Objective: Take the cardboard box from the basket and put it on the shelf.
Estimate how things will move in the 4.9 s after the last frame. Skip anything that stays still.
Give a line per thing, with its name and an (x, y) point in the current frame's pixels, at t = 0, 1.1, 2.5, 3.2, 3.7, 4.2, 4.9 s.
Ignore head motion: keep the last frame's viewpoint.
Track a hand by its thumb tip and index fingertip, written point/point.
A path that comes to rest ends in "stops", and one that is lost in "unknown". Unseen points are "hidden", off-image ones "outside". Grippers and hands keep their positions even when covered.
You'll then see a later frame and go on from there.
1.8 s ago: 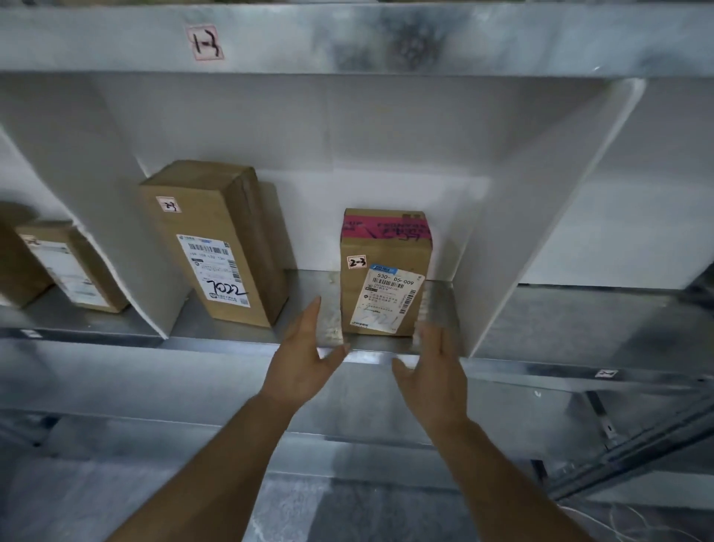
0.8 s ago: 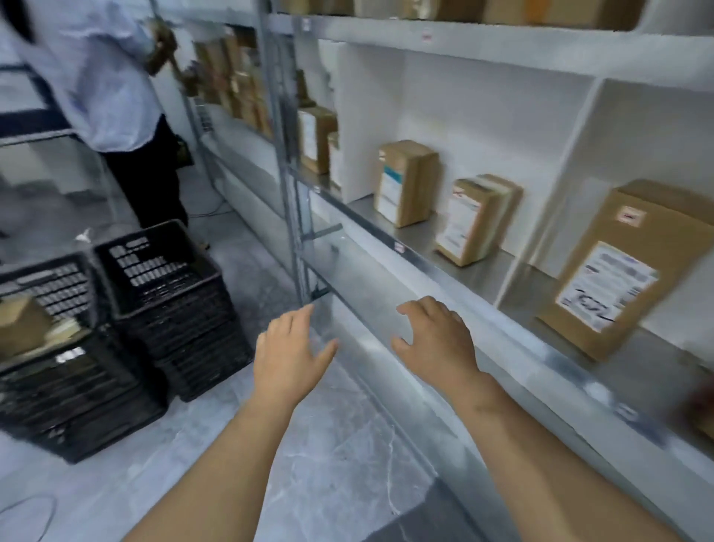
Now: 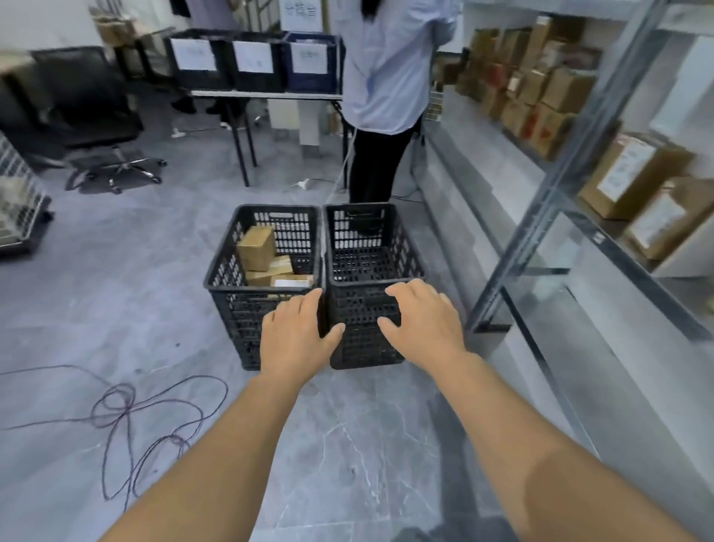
plain cardboard box marked 1-1: (257, 247) (257, 247) (259, 241) (257, 222) (254, 156) (255, 123) (284, 120)
left hand: (342, 316)/(315, 280) (278, 223)/(258, 207) (252, 237)/(246, 235) (263, 209)/(237, 214) (237, 142)/(232, 151) (254, 112)/(227, 117) (257, 103)/(274, 118)
right hand: (380, 311)/(386, 284) (305, 207)/(308, 197) (273, 247)/(275, 248) (266, 228)/(260, 211) (257, 144)/(275, 153) (251, 128)/(267, 110) (268, 118)/(295, 122)

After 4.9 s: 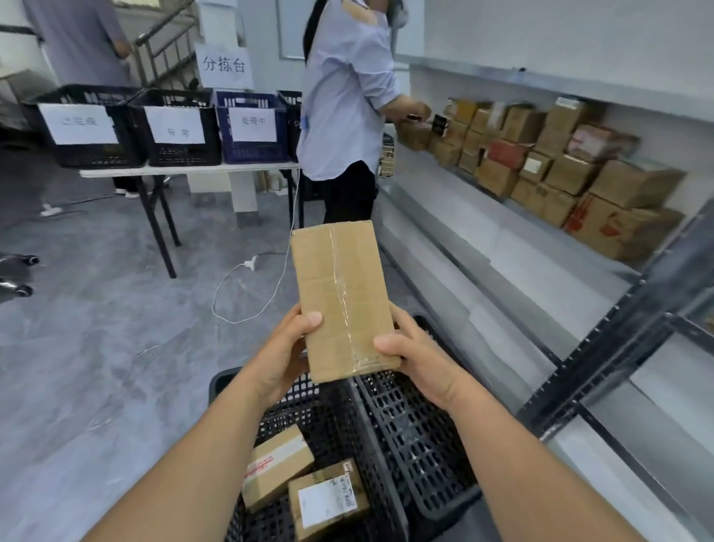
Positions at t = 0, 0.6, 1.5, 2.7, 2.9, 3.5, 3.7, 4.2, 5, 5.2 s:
plain cardboard box marked 1-1: (345, 300) (617, 402) outside outside outside outside outside outside outside outside
left hand: (330, 314)/(332, 305) (612, 449)/(520, 361) outside outside outside outside outside outside outside outside
right hand: (364, 346)/(371, 305) (615, 494)/(685, 400) outside outside outside outside outside outside outside outside

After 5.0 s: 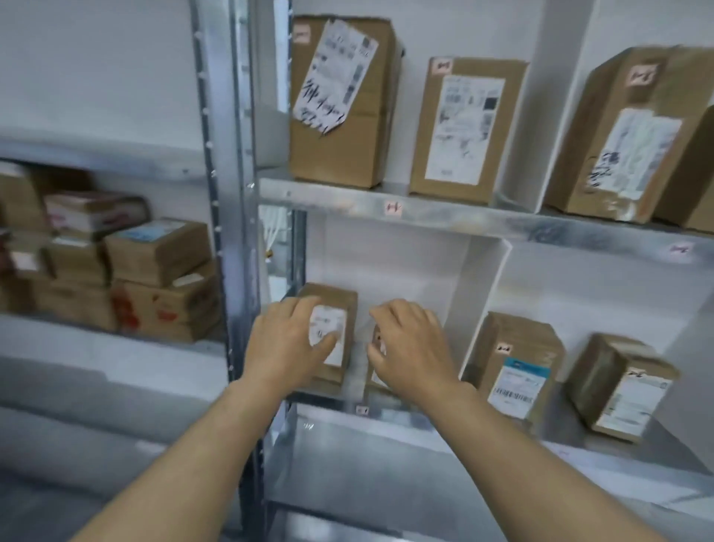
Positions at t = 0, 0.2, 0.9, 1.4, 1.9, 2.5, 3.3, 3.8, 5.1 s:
left hand: (335, 330)/(316, 296) (327, 415)/(298, 386) outside unknown
right hand: (374, 355)/(374, 327) (350, 414)/(346, 377) outside unknown

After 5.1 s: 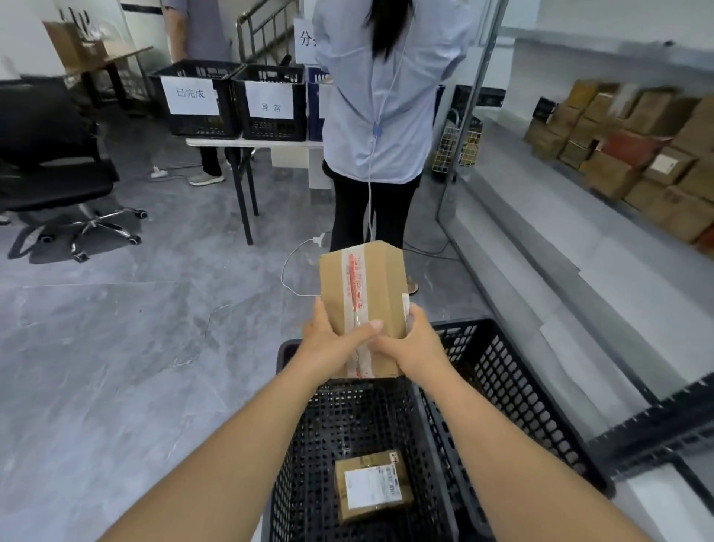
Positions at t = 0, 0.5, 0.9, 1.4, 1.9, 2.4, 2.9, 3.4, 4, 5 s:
cardboard box with white and red tape: (364, 307) (422, 317) (524, 336) (676, 404) outside outside outside outside hidden hidden
left hand: (384, 318)/(329, 290) (412, 325)/(416, 313) (540, 366)/(472, 298) (652, 443)/(598, 353) outside/(630, 369) outside/(672, 405) outside outside unknown
right hand: (364, 338)/(389, 308) (443, 363)/(455, 323) (505, 390)/(586, 332) outside outside outside outside unknown

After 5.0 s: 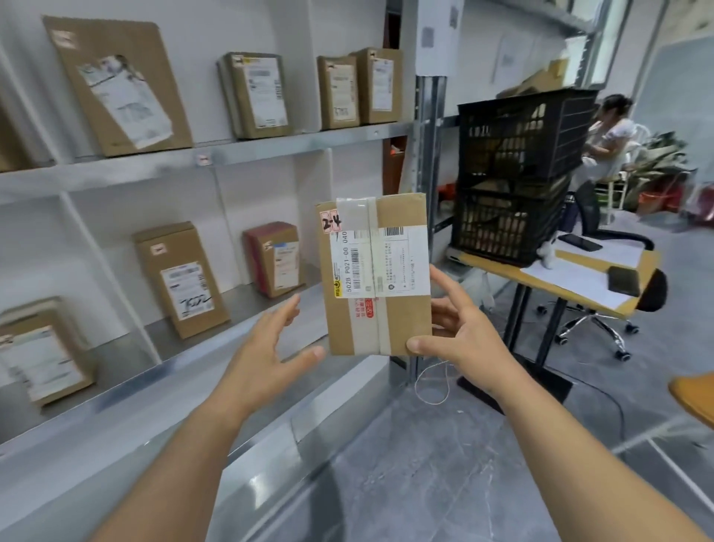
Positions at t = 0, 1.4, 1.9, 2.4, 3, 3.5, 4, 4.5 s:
cardboard box with white and red tape: (375, 275) (371, 216) (335, 232) (323, 255) (325, 254) (325, 254) (325, 254) hidden
left hand: (322, 346)/(300, 288) (369, 243)/(351, 222) (363, 234)/(343, 223) (346, 245)/(332, 243) (355, 251)/(336, 239) (365, 312)/(342, 305) (310, 437)/(274, 459) outside
right hand: (407, 344)/(423, 264) (392, 228)/(392, 194) (375, 231)/(369, 202) (361, 250)/(349, 228) (370, 251)/(359, 228) (371, 280)/(364, 275) (309, 386)/(285, 380) outside

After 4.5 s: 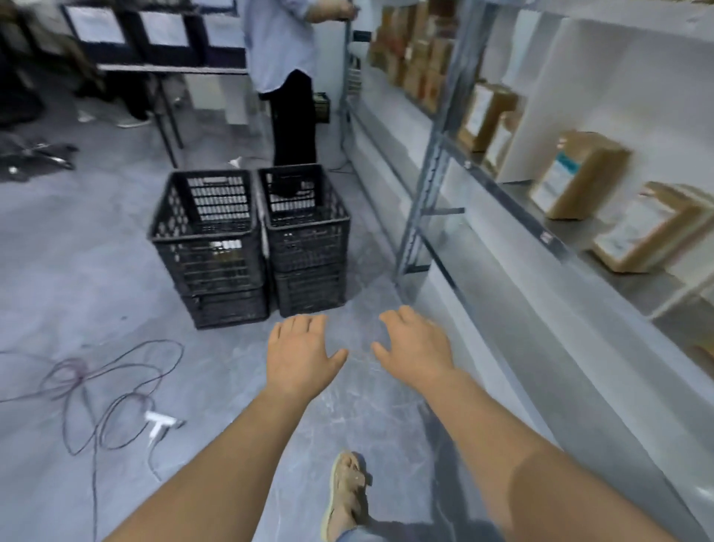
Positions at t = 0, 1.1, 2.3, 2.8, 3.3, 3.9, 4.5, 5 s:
flat printed cardboard box with white label: hidden (233, 242) (233, 242) (232, 241) (233, 257) (222, 247) (194, 178) (200, 119)
left hand: (348, 338)/(325, 303) (188, 190)/(166, 174) (194, 201)/(183, 195) (216, 232)/(210, 225) (211, 248)/(207, 247) (209, 238)/(210, 245) (179, 169)/(177, 179) (172, 116)/(183, 121)
right hand: (372, 338)/(382, 314) (204, 188)/(212, 180) (225, 193)/(230, 191) (236, 234)/(241, 229) (234, 244)/(242, 249) (227, 239)/(231, 241) (204, 174)/(209, 176) (193, 120)/(213, 118)

